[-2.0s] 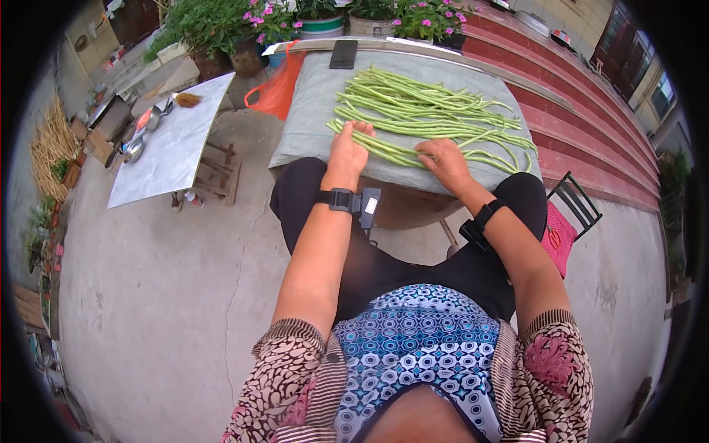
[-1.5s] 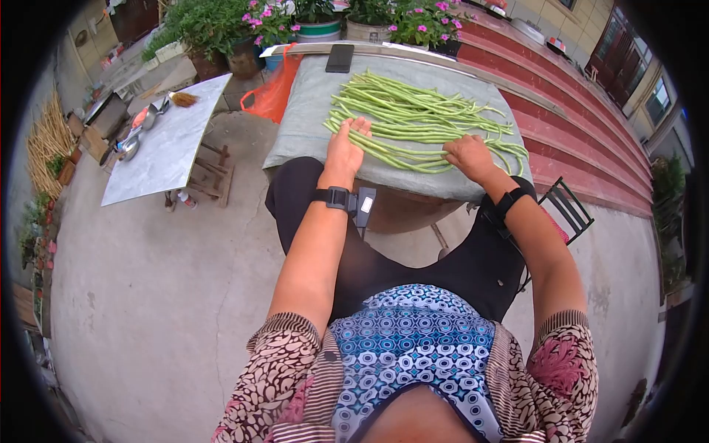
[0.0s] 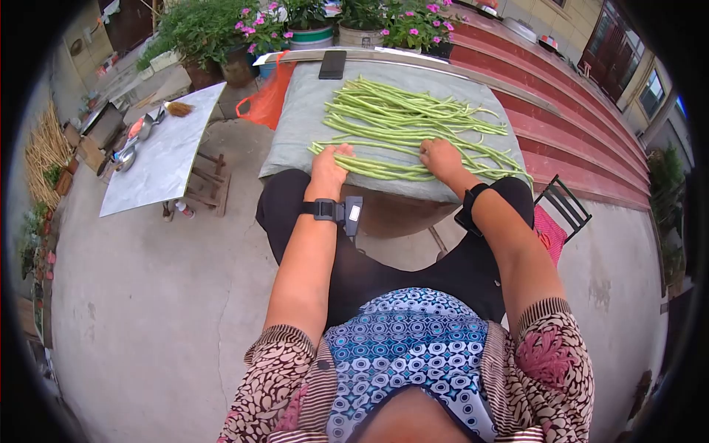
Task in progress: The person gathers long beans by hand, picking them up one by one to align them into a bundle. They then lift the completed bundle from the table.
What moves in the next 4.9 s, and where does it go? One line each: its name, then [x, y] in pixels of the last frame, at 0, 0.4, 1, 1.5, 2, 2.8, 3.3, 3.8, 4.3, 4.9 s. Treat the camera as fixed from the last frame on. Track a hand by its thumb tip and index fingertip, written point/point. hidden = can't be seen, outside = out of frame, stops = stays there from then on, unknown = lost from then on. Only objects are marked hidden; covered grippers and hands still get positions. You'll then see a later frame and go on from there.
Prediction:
right hand: [425, 157]/[425, 151] [413, 166]/[411, 161] [422, 171]/[420, 165] [463, 150]/[461, 146] [513, 147]/[511, 144] [440, 148]/[438, 142] [416, 163]/[411, 153] [420, 172]/[412, 162] [445, 161]/[439, 153] [463, 148]/[454, 136]

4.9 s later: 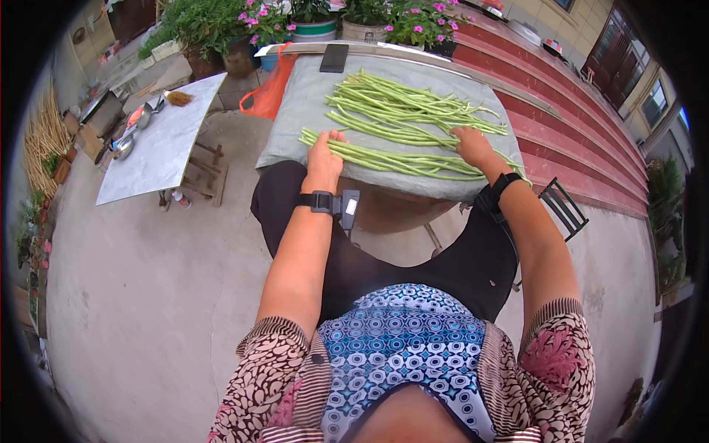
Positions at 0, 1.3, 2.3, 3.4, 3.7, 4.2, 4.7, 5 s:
right hand: [461, 145]/[452, 132] [408, 168]/[403, 165] [467, 152]/[465, 147] [418, 147]/[411, 140] [412, 142]/[411, 135] [407, 159]/[404, 152] [438, 155]/[434, 151] [511, 153]/[507, 150]

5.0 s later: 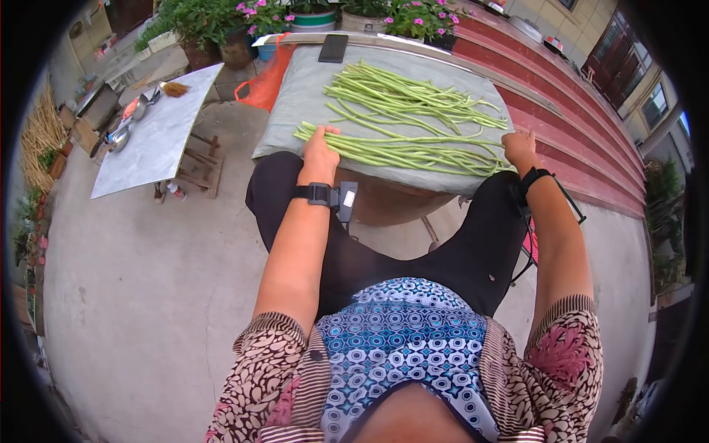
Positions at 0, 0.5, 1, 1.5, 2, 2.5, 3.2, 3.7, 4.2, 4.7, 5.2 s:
left hand: [319, 127]/[323, 127] [320, 127]/[323, 126] [322, 126]/[324, 126] [324, 118]/[326, 116] [328, 117]/[327, 115] [329, 123]/[329, 123] [328, 119]/[332, 117] [332, 117]/[330, 115] [328, 120]/[328, 122] [328, 127]/[327, 128] [332, 124]/[335, 121]
right hand: [512, 148]/[507, 144] [416, 141]/[415, 138] [401, 136]/[398, 134] [401, 145]/[396, 141] [402, 139]/[398, 134] [400, 133]/[400, 124] [386, 141]/[376, 135] [386, 146]/[379, 140] [414, 130]/[421, 113] [402, 130]/[401, 125] [394, 144]/[389, 147]

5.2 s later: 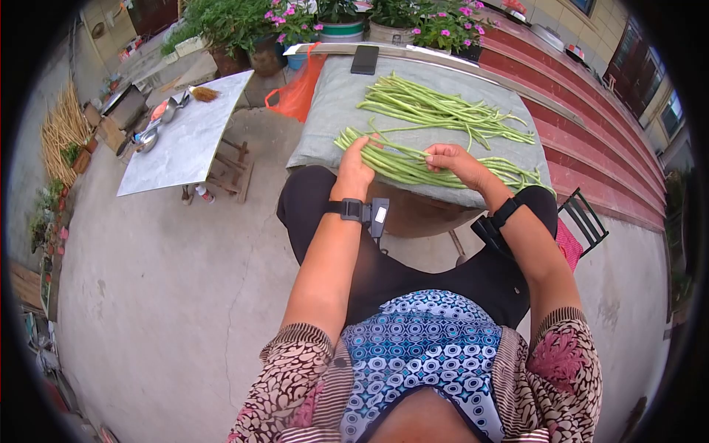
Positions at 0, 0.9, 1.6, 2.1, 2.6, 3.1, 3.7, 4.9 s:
bundle of long green beans: [412, 169] [416, 165] [417, 167] [417, 168] [419, 168] [417, 172] [405, 170] [435, 149]
left hand: [367, 137]/[369, 134] [366, 130]/[362, 122] [364, 129]/[363, 125] [366, 130]/[365, 128] [364, 132]/[361, 132] [352, 124]/[356, 116] [359, 121]/[359, 117] [363, 129]/[365, 131]
right hand: [428, 159]/[423, 161] [450, 177]/[448, 172] [460, 165]/[456, 158] [462, 162]/[460, 153] [521, 175]/[515, 159] [351, 147]/[341, 125] [333, 138]/[330, 116] [509, 156]/[503, 147]

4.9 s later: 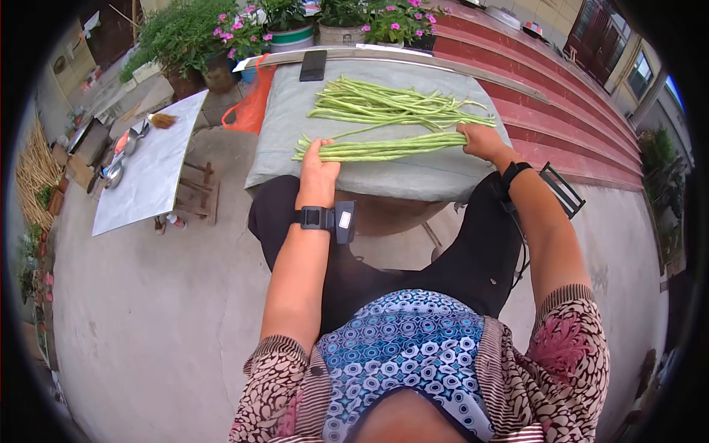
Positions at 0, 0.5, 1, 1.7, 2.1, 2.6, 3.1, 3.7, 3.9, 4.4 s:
bundle of long green beans: [390, 148] [412, 105] [396, 121] [389, 116] [379, 118] hidden hidden hidden hidden hidden
small bunch of long green beans: hidden hidden hidden hidden hidden [393, 126] [393, 140] [395, 185] [396, 186] [387, 165]
left hand: [315, 139]/[317, 140] [314, 99]/[317, 100] [325, 103]/[326, 102] [332, 96]/[331, 100] [315, 104]/[309, 110] [325, 98]/[340, 101] [304, 115]/[314, 116] [321, 123]/[331, 128] [323, 122]/[332, 129] [314, 116]/[327, 115]
right hand: [469, 144]/[462, 136] [510, 99]/[505, 79] [436, 126]/[429, 92] [427, 126]/[425, 109] [426, 116]/[420, 106] [417, 126]/[409, 119] [475, 120]/[480, 123] [419, 121]/[421, 119] [412, 127]/[406, 127] [412, 151]/[402, 149]

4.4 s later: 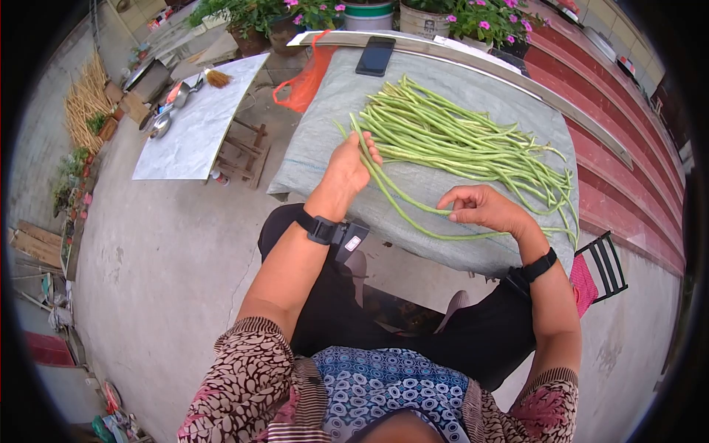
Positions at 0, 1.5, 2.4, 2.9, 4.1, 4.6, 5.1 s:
small bunch of long green beans: [421, 221] [428, 203] [423, 212] [421, 201] [418, 205] stops
left hand: [353, 131]/[370, 133] [340, 141]/[355, 141] [367, 129]/[387, 135] [360, 118]/[379, 113] [345, 136]/[357, 141] stops
right hand: [453, 220]/[442, 211] [532, 205]/[534, 190] [493, 147]/[494, 135] [454, 197]/[450, 186] [488, 174]/[486, 158] [472, 171]/[472, 161] [461, 172]/[466, 161]

